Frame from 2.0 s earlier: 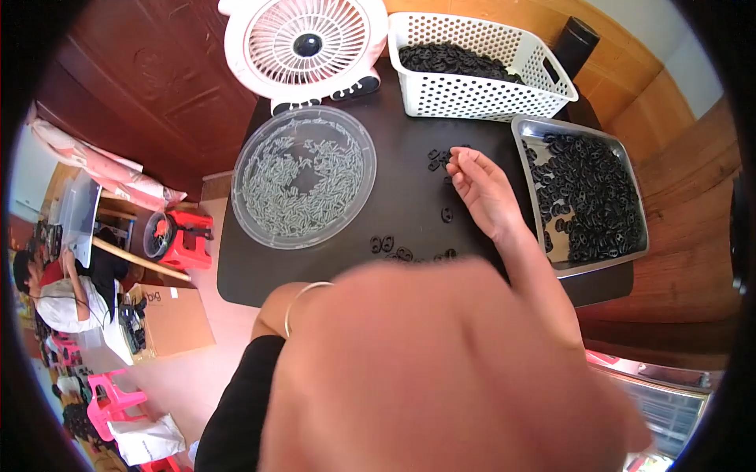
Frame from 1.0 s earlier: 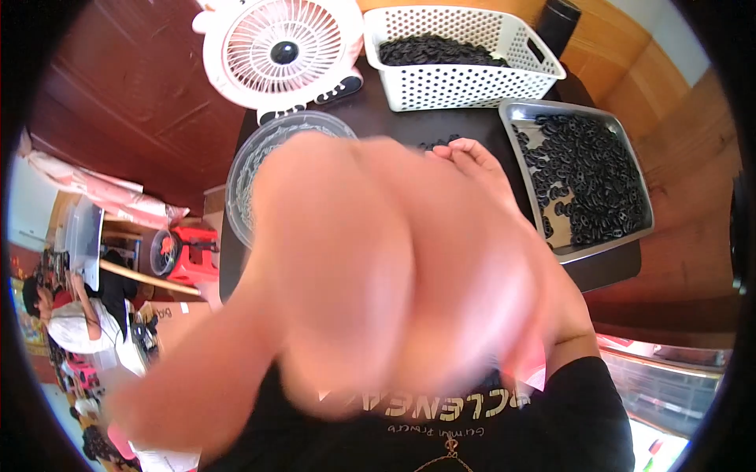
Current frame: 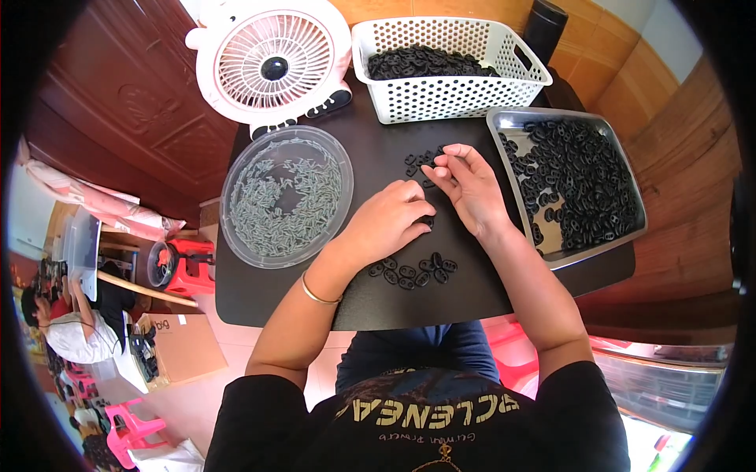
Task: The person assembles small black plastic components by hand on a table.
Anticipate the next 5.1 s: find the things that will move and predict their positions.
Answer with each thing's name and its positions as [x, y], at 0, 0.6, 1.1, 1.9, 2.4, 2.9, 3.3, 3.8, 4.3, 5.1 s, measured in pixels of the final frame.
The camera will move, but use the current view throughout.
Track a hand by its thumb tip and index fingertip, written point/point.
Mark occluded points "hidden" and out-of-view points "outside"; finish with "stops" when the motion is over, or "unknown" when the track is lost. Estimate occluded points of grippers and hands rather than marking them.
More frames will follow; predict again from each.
black oval plastic housing: [428, 221] [423, 214] [415, 197] [401, 168] [404, 171] [408, 170] [412, 174] stops
small black plastic plunger: [440, 162] [438, 162] [435, 166] [428, 172] [428, 172] [426, 172] [424, 177] stops
left hand: [427, 227]/[432, 210] [424, 219]/[431, 205] [418, 194]/[419, 184] [397, 165]/[404, 154] [398, 166]/[408, 156] [403, 168]/[410, 157] [407, 178]/[408, 171] [411, 180]/[411, 163] stops

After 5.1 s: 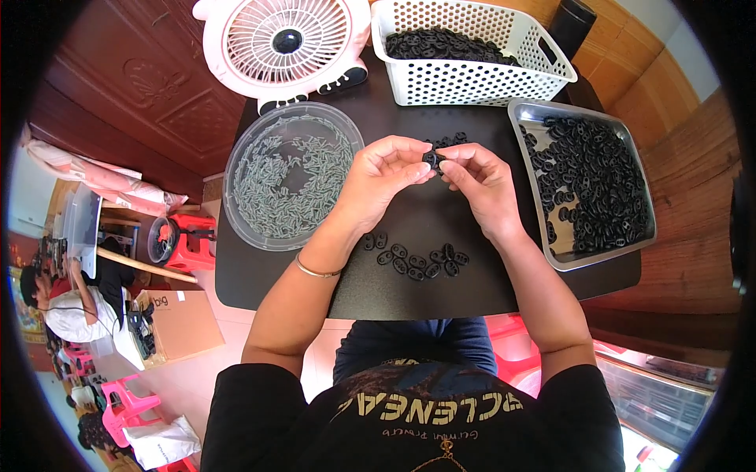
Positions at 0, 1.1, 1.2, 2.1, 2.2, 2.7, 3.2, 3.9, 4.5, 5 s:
black oval plastic housing: [431, 160] [432, 167] [433, 167] [433, 169] [433, 169] [431, 163] [432, 168] [434, 175] [436, 171] [444, 9]
left hand: [428, 165]/[430, 147] [431, 170]/[433, 155] [431, 171]/[433, 156] [431, 171]/[434, 157] [432, 171]/[435, 157] [425, 160]/[432, 147] [423, 159]/[425, 157] [424, 167]/[419, 168] [424, 164]/[420, 164] [347, 133]/[347, 128]
right hand: [449, 163]/[444, 153] [450, 165]/[446, 159] [449, 166]/[445, 160] [447, 168]/[444, 164] [448, 167]/[445, 162] [446, 169]/[442, 156] [439, 180]/[435, 150] [434, 186]/[434, 165] [434, 181]/[435, 159] [445, 38]/[454, 10]

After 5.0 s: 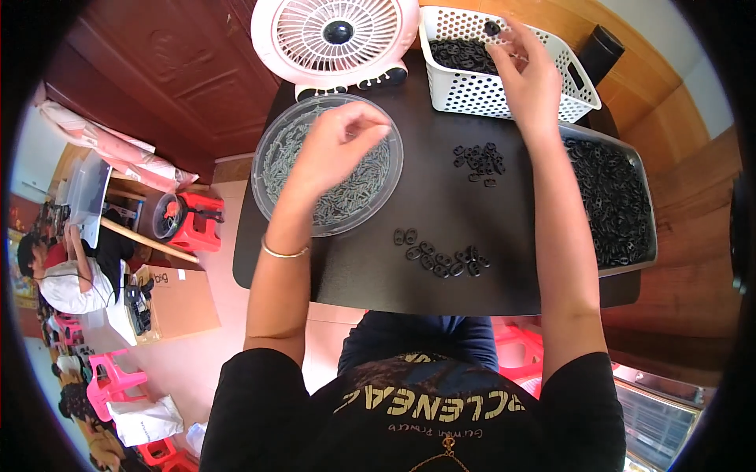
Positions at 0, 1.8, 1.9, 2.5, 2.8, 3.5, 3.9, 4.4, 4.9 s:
small black plastic plunger: [490, 183] [483, 178] [482, 178] [465, 163] [462, 166] [460, 166] [459, 168] [454, 166] [453, 169]
small metal spring: hidden [336, 151] [336, 151] [457, 160] [455, 166] [454, 166] [454, 169] stops
left hand: [389, 129]/[389, 125] [323, 155]/[329, 147] [325, 154]/[331, 147] [454, 165]/[451, 155] [453, 165]/[453, 147] [453, 165]/[452, 150] [452, 172]/[454, 154] [449, 157]/[447, 165] [446, 159]/[445, 166]
right hand: [489, 55]/[500, 31] [497, 180]/[494, 176] [497, 179]/[494, 176] [473, 163]/[470, 157] [469, 166]/[467, 158] [468, 168]/[467, 161] [465, 172]/[466, 168] stops

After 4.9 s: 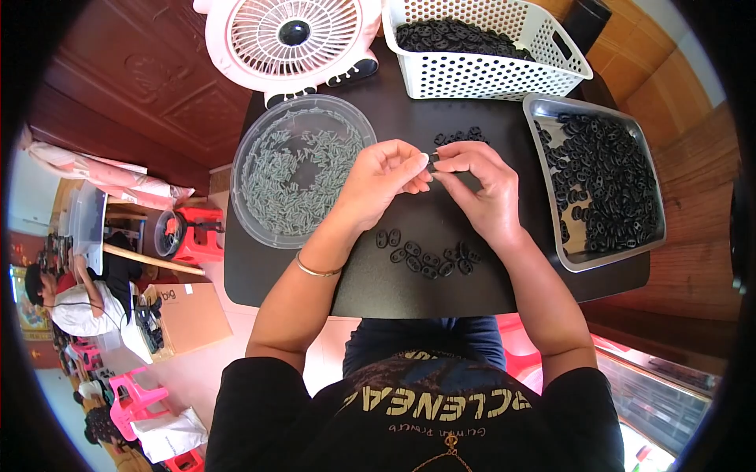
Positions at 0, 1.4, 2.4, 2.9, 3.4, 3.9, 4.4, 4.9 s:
black oval plastic housing: hidden hidden [435, 208] [427, 160] [433, 158] stops
small black plastic plunger: [432, 165] [481, 130] [470, 138] [448, 156] [444, 159] stops
small metal spring: [430, 165] [473, 128] [463, 137] [440, 156] hidden hidden hidden hidden
left hand: [426, 153]/[426, 161] [459, 244]/[476, 225] [438, 210]/[448, 199] [425, 157]/[429, 147] [429, 160]/[434, 145] stops
right hand: [449, 168]/[449, 159] [483, 134]/[485, 121] [475, 143]/[476, 131] [459, 160]/[456, 148] [454, 161]/[454, 149] [454, 162]/[454, 154] stops

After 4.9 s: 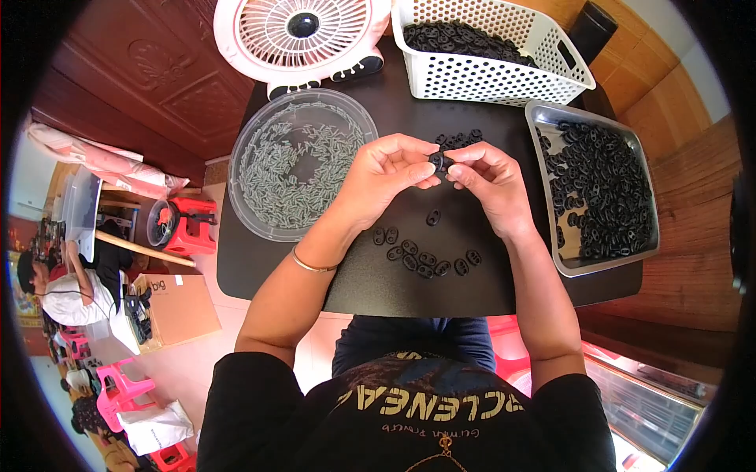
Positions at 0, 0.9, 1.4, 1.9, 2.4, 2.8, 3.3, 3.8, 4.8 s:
black oval plastic housing: [438, 162] [438, 164] [437, 160] [440, 180] [440, 182] [454, 77] hidden hidden hidden
left hand: [432, 163]/[438, 149] [433, 165]/[440, 150] [431, 158]/[439, 142] [429, 168]/[418, 159] [434, 173]/[411, 169] [394, 131]/[392, 131] [308, 169]/[313, 163] [300, 178]/[304, 172] [409, 142]/[412, 132]
right hand: [456, 167]/[454, 156] [455, 168]/[451, 158] [447, 171]/[447, 149] [439, 195]/[435, 163] [438, 193]/[436, 173] [453, 88]/[459, 64] [463, 135]/[459, 113] [464, 153]/[459, 142] [473, 163]/[472, 153]

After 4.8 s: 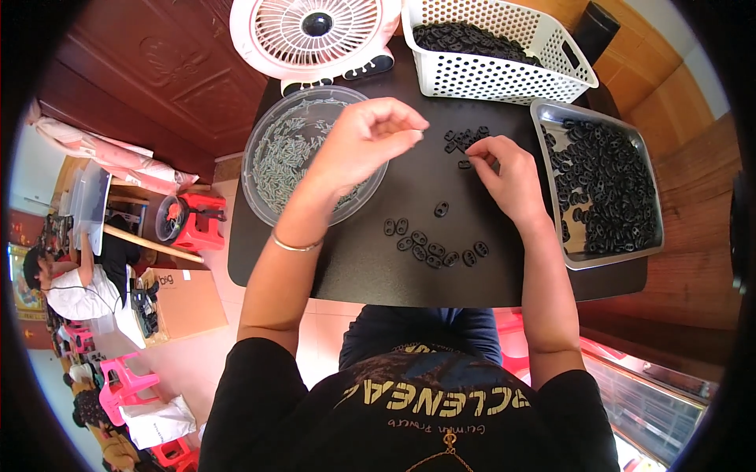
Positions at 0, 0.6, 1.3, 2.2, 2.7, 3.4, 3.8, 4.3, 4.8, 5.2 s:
black oval plastic housing: [442, 210] [442, 210] [442, 210] [442, 210] [442, 210] [442, 210] [442, 210] [438, 201] [439, 160] [442, 157]
small black plastic plunger: [464, 164] [458, 168] [462, 148] [450, 149] [454, 146] [452, 148] [451, 148] [465, 141] [461, 143] [456, 149]
small metal spring: [425, 130] [447, 163] [441, 154] [444, 153] [448, 150] [446, 150] [446, 151] [458, 140] [456, 144] hidden
left hand: [420, 135]/[422, 126] [441, 157]/[446, 152] [439, 153]/[440, 145] [442, 154]/[437, 130] [447, 147]/[441, 128] [446, 148]/[447, 153] [444, 154]/[442, 149] [450, 211]/[443, 190] [443, 165]/[444, 160] [444, 161]/[445, 147]
right hand: [481, 158]/[480, 148] [470, 167]/[470, 158] [466, 151]/[464, 142] [461, 151]/[458, 150] [462, 148]/[459, 150] [461, 149]/[458, 150] [460, 150]/[456, 153] [475, 140]/[472, 143] [474, 144]/[467, 133] [466, 151]/[461, 142]

